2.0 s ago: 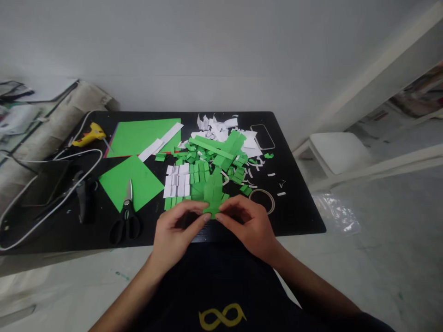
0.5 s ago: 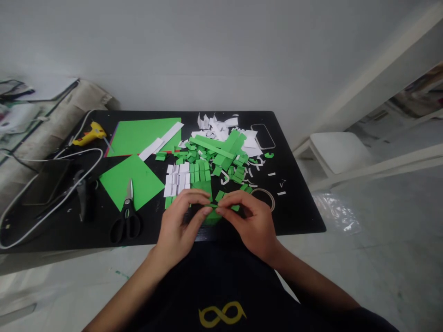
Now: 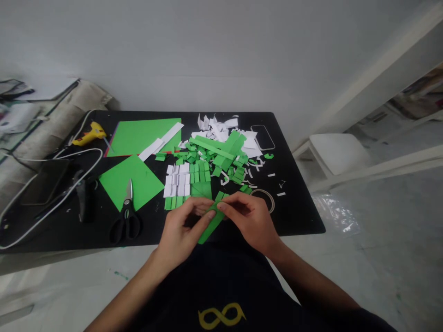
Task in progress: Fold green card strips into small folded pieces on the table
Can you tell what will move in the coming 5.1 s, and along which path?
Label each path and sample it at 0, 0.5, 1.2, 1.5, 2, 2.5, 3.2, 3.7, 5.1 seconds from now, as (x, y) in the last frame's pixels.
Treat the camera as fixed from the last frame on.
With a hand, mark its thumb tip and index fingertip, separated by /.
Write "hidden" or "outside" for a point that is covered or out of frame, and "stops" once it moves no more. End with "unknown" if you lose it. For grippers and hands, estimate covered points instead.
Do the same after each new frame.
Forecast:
green card strip: (212, 221) (209, 207) (210, 208) (210, 210) (208, 209) (205, 206) (205, 205) (205, 205) (208, 210)
left hand: (212, 212)/(213, 205) (205, 207)/(206, 199) (205, 209)/(206, 204) (205, 210)/(206, 206) (202, 209)/(203, 203) (199, 207)/(199, 201) (199, 206)/(198, 201) (199, 206)/(198, 200) (214, 215)/(213, 200)
right hand: (214, 206)/(217, 207) (220, 200)/(222, 199) (215, 203)/(218, 203) (216, 200)/(217, 202) (217, 200)/(216, 202) (219, 201)/(217, 200) (224, 201)/(222, 189) (220, 204)/(219, 191) (215, 207)/(216, 199)

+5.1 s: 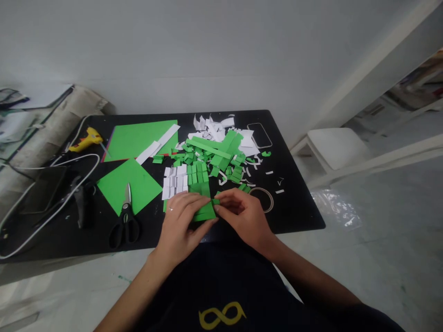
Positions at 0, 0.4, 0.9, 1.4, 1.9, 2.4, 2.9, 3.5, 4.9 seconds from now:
green card strip: (206, 211) (206, 213) (206, 202) (207, 198) (206, 200) (209, 206) (208, 205) (208, 216) (210, 225)
left hand: (212, 216)/(211, 201) (214, 218)/(204, 209) (200, 207)/(204, 212) (200, 211)/(200, 204) (199, 209)/(193, 204) (205, 215)/(204, 207) (203, 211)/(207, 209) (205, 210)/(202, 202) (202, 216)/(204, 205)
right hand: (213, 207)/(214, 200) (215, 205)/(213, 199) (215, 205)/(221, 202) (219, 208)/(217, 211) (215, 211)/(211, 212) (212, 214)/(211, 208) (214, 211)/(210, 209) (216, 207)/(216, 204) (220, 212)/(211, 204)

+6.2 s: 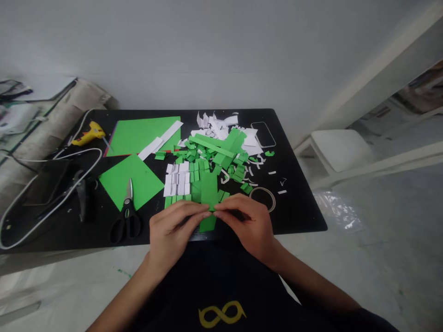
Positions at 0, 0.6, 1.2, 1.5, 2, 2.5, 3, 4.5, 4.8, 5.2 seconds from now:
green card strip: (209, 201) (211, 195) (213, 211) (212, 213) (212, 217) (212, 217) (211, 220) (213, 220) (216, 224) (217, 219)
left hand: (205, 213)/(210, 213) (203, 213)/(208, 213) (206, 210)/(198, 205) (207, 208)/(204, 205) (208, 208)/(208, 212) (207, 210)/(208, 213) (208, 210)/(207, 212) (210, 217)/(204, 223) (209, 219)/(206, 224) (202, 211)/(202, 210)
right hand: (216, 212)/(213, 211) (211, 215)/(213, 209) (211, 213)/(220, 199) (210, 212)/(216, 205) (212, 209)/(217, 207) (212, 210)/(216, 207) (208, 217)/(213, 209) (213, 220)/(217, 213) (215, 219)/(219, 212) (226, 210)/(220, 216)

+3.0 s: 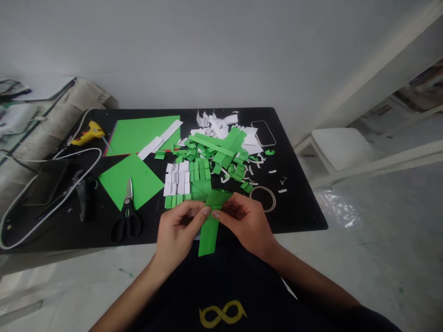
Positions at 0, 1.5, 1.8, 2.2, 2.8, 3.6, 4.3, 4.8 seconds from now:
green card strip: (211, 219) (214, 220) (216, 224) (217, 218) (213, 208) (218, 202) (226, 190) (229, 190)
left hand: (208, 209)/(207, 212) (210, 216)/(205, 223) (209, 218)/(206, 223) (202, 211)/(203, 209) (210, 218)/(212, 208) (206, 211)/(207, 210) (211, 218)/(211, 205) (210, 219)/(211, 201)
right hand: (208, 216)/(213, 209) (213, 220)/(217, 212) (216, 218)/(219, 211) (226, 210)/(220, 215) (221, 212)/(217, 213) (225, 199)/(219, 196) (227, 201)/(231, 185) (230, 195)/(227, 187)

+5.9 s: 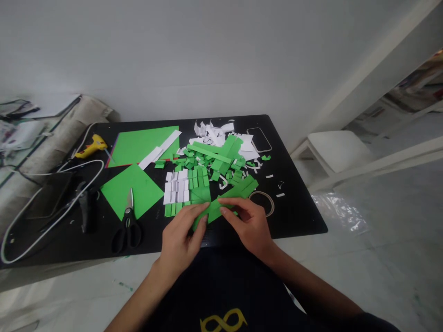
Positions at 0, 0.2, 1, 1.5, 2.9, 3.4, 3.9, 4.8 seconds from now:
green card strip: (223, 201) (225, 200) (226, 201) (219, 209) (218, 211) (218, 208) (218, 221) (221, 221)
left hand: (203, 218)/(211, 208) (206, 215)/(214, 209) (211, 209)/(214, 206) (209, 217)/(211, 218) (209, 216)/(210, 222) (206, 213)/(207, 221) (211, 211)/(212, 209) (200, 214)/(203, 217)
right hand: (221, 209)/(217, 202) (221, 209)/(215, 205) (217, 210)/(215, 208) (216, 217)/(211, 217) (217, 217)/(214, 212) (229, 199)/(232, 177) (216, 217)/(211, 209) (216, 217)/(210, 210)

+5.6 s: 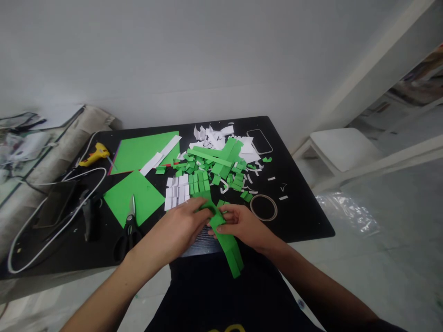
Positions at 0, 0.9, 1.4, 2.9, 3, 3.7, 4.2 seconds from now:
green card strip: (223, 232) (225, 233) (226, 231) (221, 221) (221, 221) (220, 223) (221, 227)
left hand: (206, 219)/(213, 220) (205, 219)/(215, 219) (201, 221)/(214, 221) (213, 211)/(205, 224) (212, 212)/(206, 224) (211, 214)/(207, 210) (209, 214)/(208, 210)
right hand: (212, 233)/(211, 218) (213, 226)/(209, 217) (216, 223)/(210, 212) (213, 218)/(213, 208) (214, 217)/(213, 208) (217, 217)/(212, 206) (215, 214)/(212, 206)

